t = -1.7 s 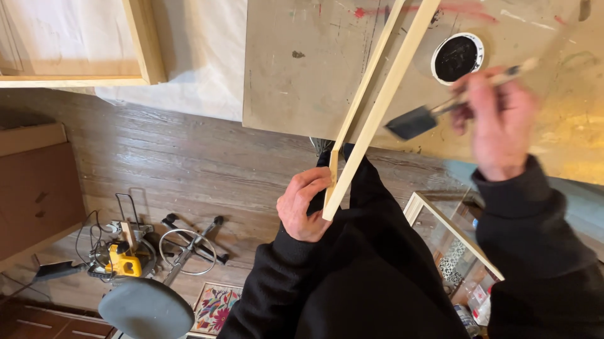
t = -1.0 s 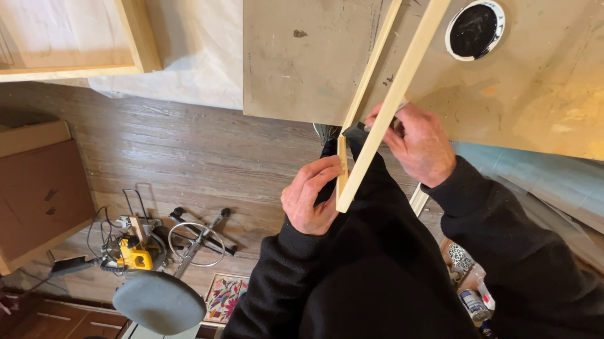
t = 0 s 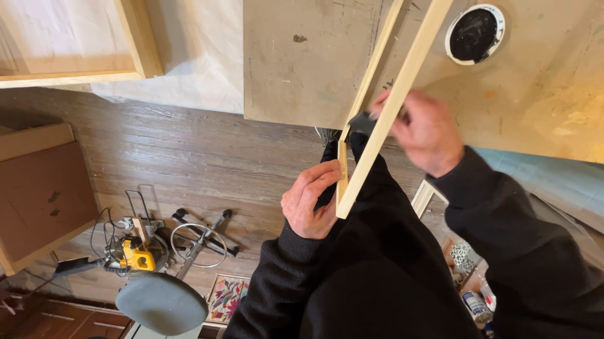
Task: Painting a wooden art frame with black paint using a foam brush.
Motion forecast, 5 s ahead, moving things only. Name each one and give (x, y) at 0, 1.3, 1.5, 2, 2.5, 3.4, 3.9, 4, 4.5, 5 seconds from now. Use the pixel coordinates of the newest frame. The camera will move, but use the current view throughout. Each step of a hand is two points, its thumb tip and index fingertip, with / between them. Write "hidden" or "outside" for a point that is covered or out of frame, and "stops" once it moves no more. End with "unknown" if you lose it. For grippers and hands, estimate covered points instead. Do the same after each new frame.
light wooden art frame: (387, 102) (396, 87) (393, 86) (402, 87) (388, 86) (390, 85) (387, 85) (386, 86) (388, 80) (388, 77)
black foam brush with wooden handle: (372, 118) (420, 58) (412, 65) (432, 48) (408, 20) (405, 39) (411, 25) (405, 36) (397, 71) (393, 90)
right hand: (374, 115)/(375, 111) (409, 68)/(406, 61) (416, 57)/(417, 60) (432, 55)/(439, 47) (405, 44)/(405, 30) (401, 60)/(400, 47) (408, 55)/(406, 39) (406, 60)/(404, 47) (404, 88)/(402, 82) (406, 104)/(400, 96)

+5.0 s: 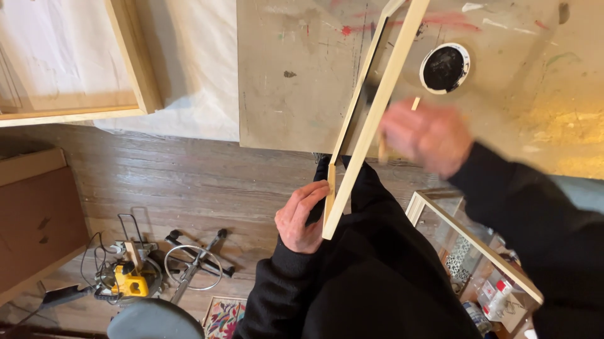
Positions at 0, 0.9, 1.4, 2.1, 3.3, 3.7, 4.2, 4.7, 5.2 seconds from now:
light wooden art frame: (373, 108) (375, 111) (377, 111) (382, 112) (381, 114) (389, 115) (353, 112) (375, 98) (360, 102)
black foam brush with wooden handle: (378, 118) (399, 129) (405, 72) (377, 133) (414, 69) (495, 78) (472, 62) (452, 51) (411, 95)
left hand: (332, 202)/(324, 187) (332, 202)/(326, 186) (332, 202)/(327, 187) (332, 200)/(329, 186) (332, 205)/(328, 190) (335, 204)/(334, 194) (319, 217)/(325, 178) (347, 172)/(358, 129) (346, 146)/(350, 101)
right hand: (391, 130)/(385, 124) (392, 134)/(393, 128) (402, 82)/(407, 84) (374, 144)/(371, 134) (414, 72)/(415, 76) (500, 65)/(501, 66) (476, 60)/(481, 62) (449, 50)/(460, 63) (422, 78)/(425, 79)

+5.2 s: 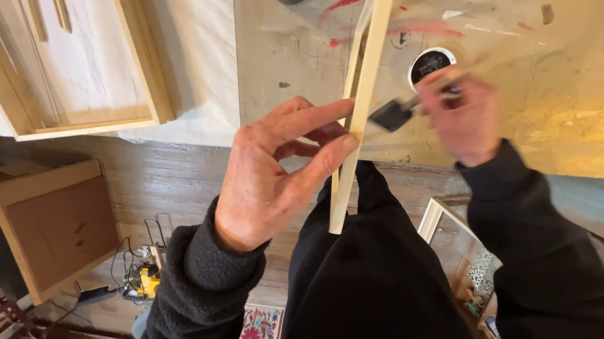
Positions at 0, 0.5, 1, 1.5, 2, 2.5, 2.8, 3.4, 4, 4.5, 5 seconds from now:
black foam brush with wooden handle: (415, 101) (368, 123) (375, 112) (386, 90) (380, 60) (377, 64) (379, 62) (375, 77) (372, 73) (366, 96) (362, 132)
left hand: (348, 143)/(351, 103) (352, 148)/(355, 103) (350, 151)/(349, 104) (352, 158)/(350, 100) (353, 161)/(354, 105) (353, 160)/(354, 104) (355, 161)/(356, 105) (357, 161)/(357, 102) (349, 158)/(347, 107) (346, 156)/(348, 97) (340, 156)/(339, 104)
right hand: (425, 84)/(428, 85) (355, 128)/(358, 111) (367, 105)/(372, 93) (390, 101)/(388, 88) (376, 82)/(377, 68) (375, 87)/(373, 70) (373, 83)/(372, 66) (376, 96)/(366, 81) (383, 102)/(371, 89) (386, 120)/(367, 109) (385, 155)/(371, 141)

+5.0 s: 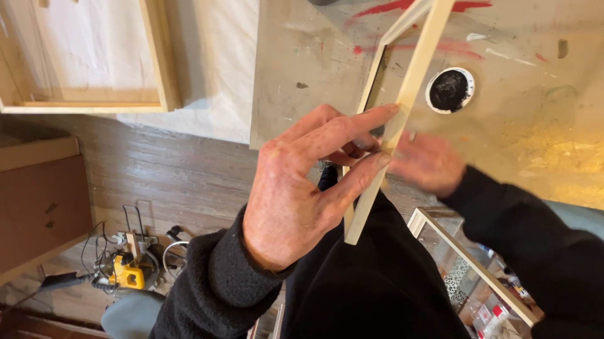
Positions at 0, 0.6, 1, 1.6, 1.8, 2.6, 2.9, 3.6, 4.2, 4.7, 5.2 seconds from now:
light wooden art frame: (397, 113) (394, 112) (397, 104) (413, 108) (404, 108) (363, 109) (372, 120) (363, 133) (365, 132) (359, 130) (360, 129)
black foam brush with wooden handle: (376, 139) (378, 142) (540, 52) outside outside (561, 65) (434, 139) (366, 149) (356, 154) (365, 134) (397, 102)
left hand: (377, 162)/(386, 109) (376, 160)/(382, 111) (381, 159)/(391, 105) (398, 153)/(391, 105) (334, 175)/(334, 159) (327, 202)/(334, 179) (333, 193)/(340, 170) (334, 187)/(342, 163) (334, 188)/(343, 163) (328, 189)/(335, 162) (328, 187)/(335, 162)
right hand: (396, 164)/(385, 150) (387, 148)/(382, 132) (519, 41)/(517, 34) outside outside (588, 77)/(573, 83) (436, 123)/(435, 126) (354, 156)/(361, 153) (355, 155)/(355, 148) (369, 136)/(369, 128) (388, 111)/(389, 109)

